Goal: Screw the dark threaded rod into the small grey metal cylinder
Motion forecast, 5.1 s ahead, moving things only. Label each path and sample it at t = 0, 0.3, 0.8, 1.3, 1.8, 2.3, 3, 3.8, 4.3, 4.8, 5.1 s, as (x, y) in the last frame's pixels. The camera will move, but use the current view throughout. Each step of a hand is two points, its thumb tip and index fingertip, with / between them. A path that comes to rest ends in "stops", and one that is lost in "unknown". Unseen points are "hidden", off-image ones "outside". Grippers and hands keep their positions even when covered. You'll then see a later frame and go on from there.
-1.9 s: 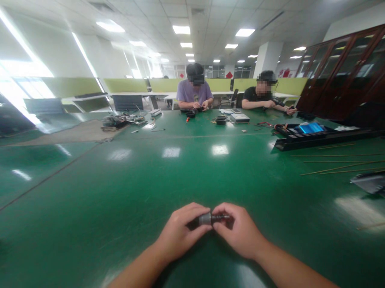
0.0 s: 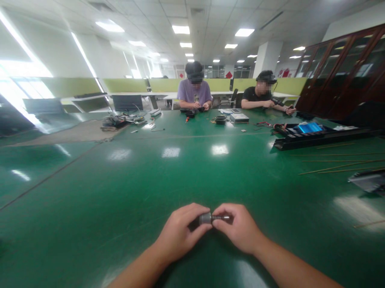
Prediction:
grey metal cylinder with dark threaded rod: (209, 218) (209, 217) (209, 218) (208, 217) (208, 216) (206, 214) (205, 213) (204, 211) (204, 210) stops
left hand: (209, 226)/(211, 215) (209, 226)/(211, 215) (208, 225)/(211, 215) (208, 225)/(210, 214) (208, 224)/(210, 213) (206, 221)/(207, 210) (205, 219)/(207, 208) (203, 217)/(205, 206) (203, 216)/(205, 205) (202, 215)/(204, 204) (201, 213)/(203, 203)
right hand: (215, 222)/(212, 221) (215, 222)/(212, 221) (216, 222)/(212, 221) (216, 221)/(213, 220) (215, 221)/(213, 220) (216, 218)/(214, 217) (217, 215)/(215, 216) (218, 214)/(217, 214) (219, 212)/(218, 213) stops

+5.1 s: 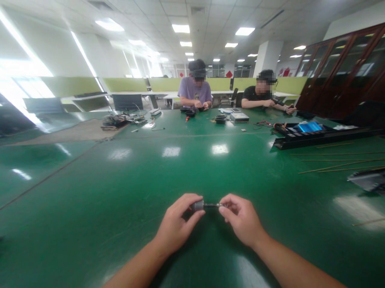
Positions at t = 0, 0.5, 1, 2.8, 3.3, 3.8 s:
right hand: (220, 209)/(220, 210) (221, 207)/(220, 209) (222, 208)/(220, 210) (230, 189)/(229, 210) (228, 191)/(226, 211) (209, 222)/(209, 229)

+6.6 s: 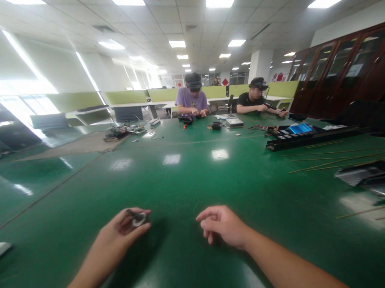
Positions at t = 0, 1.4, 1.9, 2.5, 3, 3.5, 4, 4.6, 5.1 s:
right hand: (200, 224)/(198, 223) (213, 225)/(206, 211) (209, 221)/(206, 213) (208, 219)/(205, 215) stops

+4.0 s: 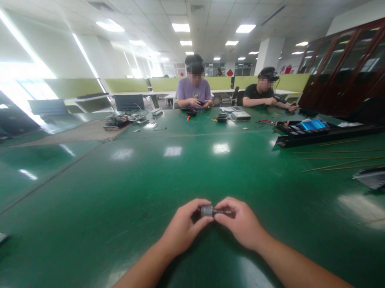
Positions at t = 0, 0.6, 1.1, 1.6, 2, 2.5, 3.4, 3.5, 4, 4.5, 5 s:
left hand: (210, 218)/(211, 207) (210, 219)/(210, 207) (210, 218)/(210, 206) (209, 218)/(209, 205) (208, 217)/(209, 204) (208, 216)/(209, 204) (208, 214)/(208, 203) (207, 214)/(208, 202) (207, 213)/(208, 202) stops
right hand: (217, 216)/(215, 213) (216, 217)/(215, 214) (216, 216)/(215, 213) (216, 215)/(215, 213) (216, 214)/(215, 212) (217, 213)/(216, 212) (218, 210)/(218, 212) (218, 210)/(218, 212) (219, 209)/(219, 210) (219, 208)/(219, 209) (221, 205)/(221, 207)

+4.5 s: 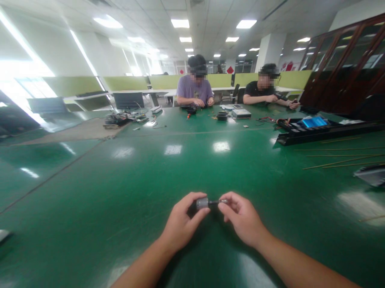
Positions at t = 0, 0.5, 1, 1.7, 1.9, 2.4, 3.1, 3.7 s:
grey metal cylinder with dark threaded rod: (206, 203) (206, 202) (205, 201) (205, 200) (205, 200) (205, 200) (204, 200) (200, 196)
left hand: (206, 208)/(207, 198) (206, 208)/(206, 198) (205, 207)/(206, 197) (205, 205)/(206, 196) (204, 206)/(205, 196) (204, 206)/(205, 196) (203, 206)/(205, 196) (200, 201)/(199, 193)
right hand: (219, 205)/(219, 206) (221, 202)/(221, 204) (222, 202)/(222, 203) (222, 200)/(223, 202) (222, 201)/(223, 202) (223, 201)/(223, 202) (223, 201)/(223, 202) (228, 192)/(227, 198)

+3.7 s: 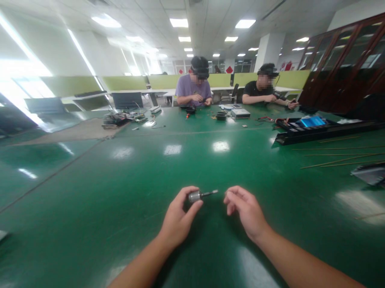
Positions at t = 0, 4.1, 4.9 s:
right hand: (227, 192)/(226, 198) (207, 227)/(202, 228) (207, 230)/(202, 229)

